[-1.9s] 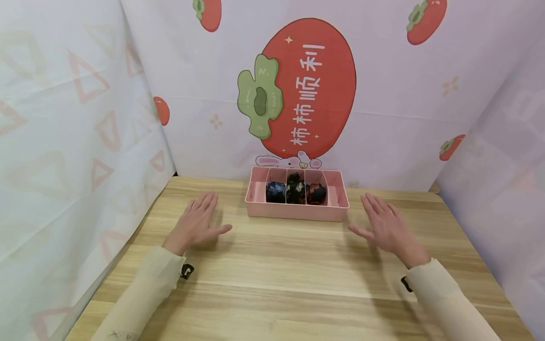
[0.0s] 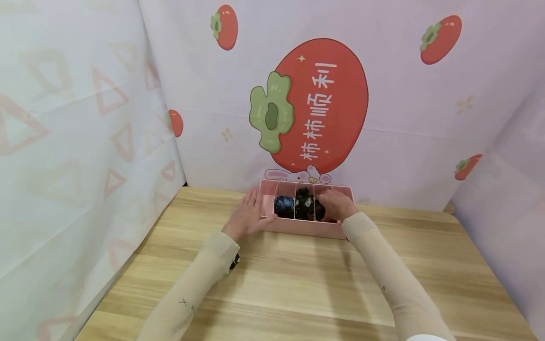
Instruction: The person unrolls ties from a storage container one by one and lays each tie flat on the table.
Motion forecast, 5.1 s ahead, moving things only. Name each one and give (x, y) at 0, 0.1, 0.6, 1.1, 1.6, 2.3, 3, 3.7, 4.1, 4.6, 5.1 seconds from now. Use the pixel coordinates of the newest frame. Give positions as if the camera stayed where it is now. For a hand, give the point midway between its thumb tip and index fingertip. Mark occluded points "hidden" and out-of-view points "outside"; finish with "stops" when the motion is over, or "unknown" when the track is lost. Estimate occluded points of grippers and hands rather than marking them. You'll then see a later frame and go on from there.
dark tie with red flowers: (319, 210) (319, 210) (319, 209) (320, 205) (321, 197) (327, 207) (317, 247) (304, 259) stops
left hand: (268, 202) (268, 202) (269, 202) (269, 201) (269, 202) (268, 203) (268, 203) (268, 202) (268, 202) (252, 210) (269, 245)
right hand: (319, 215) (319, 215) (319, 216) (320, 214) (323, 204) (325, 209) (313, 238) (299, 255) (298, 257) (302, 254) (309, 254)

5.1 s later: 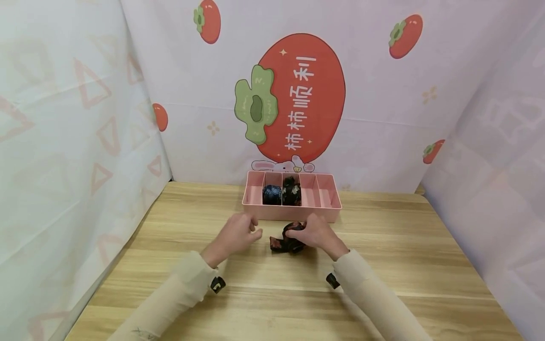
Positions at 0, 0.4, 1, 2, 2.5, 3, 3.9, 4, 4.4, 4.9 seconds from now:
dark tie with red flowers: (290, 239) (293, 239) (297, 240) (292, 244) (291, 244) (300, 244) (313, 243) (314, 243) (305, 243) (303, 243)
left hand: (259, 231) (277, 241) (276, 246) (276, 246) (276, 245) (276, 246) (276, 245) (275, 244) (272, 243) (268, 243)
right hand: (296, 237) (299, 238) (308, 239) (289, 234) (296, 236) (312, 235) (346, 236) (346, 236) (324, 233) (324, 235)

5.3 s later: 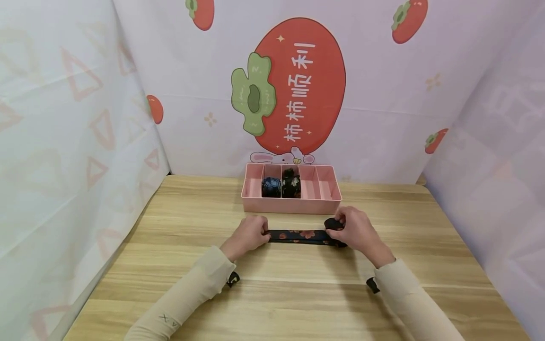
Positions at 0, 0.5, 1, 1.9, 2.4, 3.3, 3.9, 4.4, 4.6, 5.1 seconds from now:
left hand: (268, 237) (266, 237) (259, 235) (255, 235) (255, 235) (253, 235) (245, 235) (235, 235) (231, 235) (230, 236)
right hand: (334, 229) (348, 228) (355, 225) (342, 229) (355, 228) (379, 228) (353, 228) (353, 228) (355, 227) (367, 228)

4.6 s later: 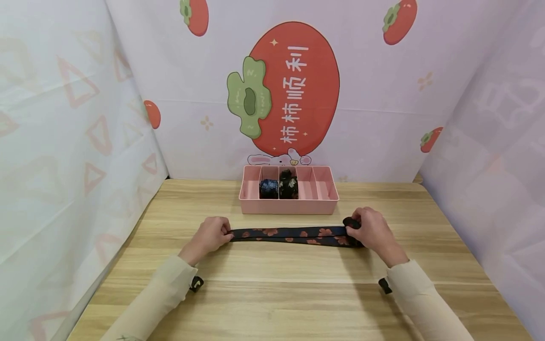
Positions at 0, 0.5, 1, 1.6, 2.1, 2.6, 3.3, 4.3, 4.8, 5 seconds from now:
left hand: (230, 237) (228, 237) (228, 237) (223, 237) (219, 237) (213, 237) (210, 237) (200, 236) stops
right hand: (352, 226) (364, 226) (371, 229) (356, 232) (366, 230) (381, 228) (367, 228) (386, 228) (379, 229) (380, 229)

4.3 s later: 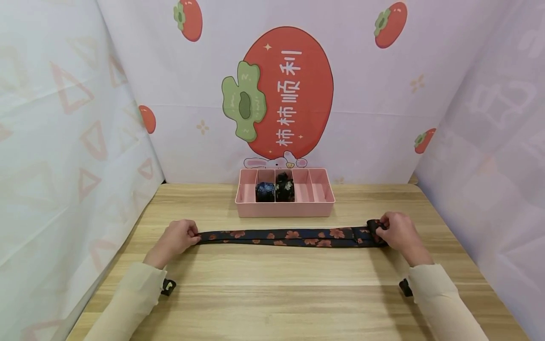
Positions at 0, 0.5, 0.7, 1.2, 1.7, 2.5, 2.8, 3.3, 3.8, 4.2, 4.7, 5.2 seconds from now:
left hand: (197, 240) (197, 240) (196, 240) (192, 240) (188, 240) (188, 240) (188, 240) (185, 240) (180, 239) (181, 239) (182, 234) (182, 233)
right hand: (382, 229) (375, 230) (376, 230) (387, 225) (392, 228) (388, 232) (396, 230) (417, 227) (414, 231) (413, 231) (408, 228) (407, 225)

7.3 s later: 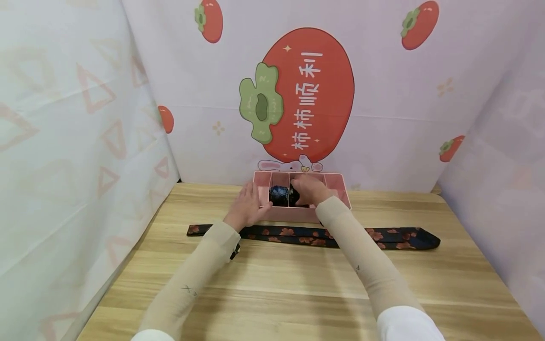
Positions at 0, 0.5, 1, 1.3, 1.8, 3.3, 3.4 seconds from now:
black tie with pale flowers: (294, 194) (292, 198) (292, 197) (292, 198) (293, 197) (297, 184) (296, 183)
right hand: (295, 198) (295, 197) (293, 200) (291, 202) (291, 201) (296, 188) (297, 187)

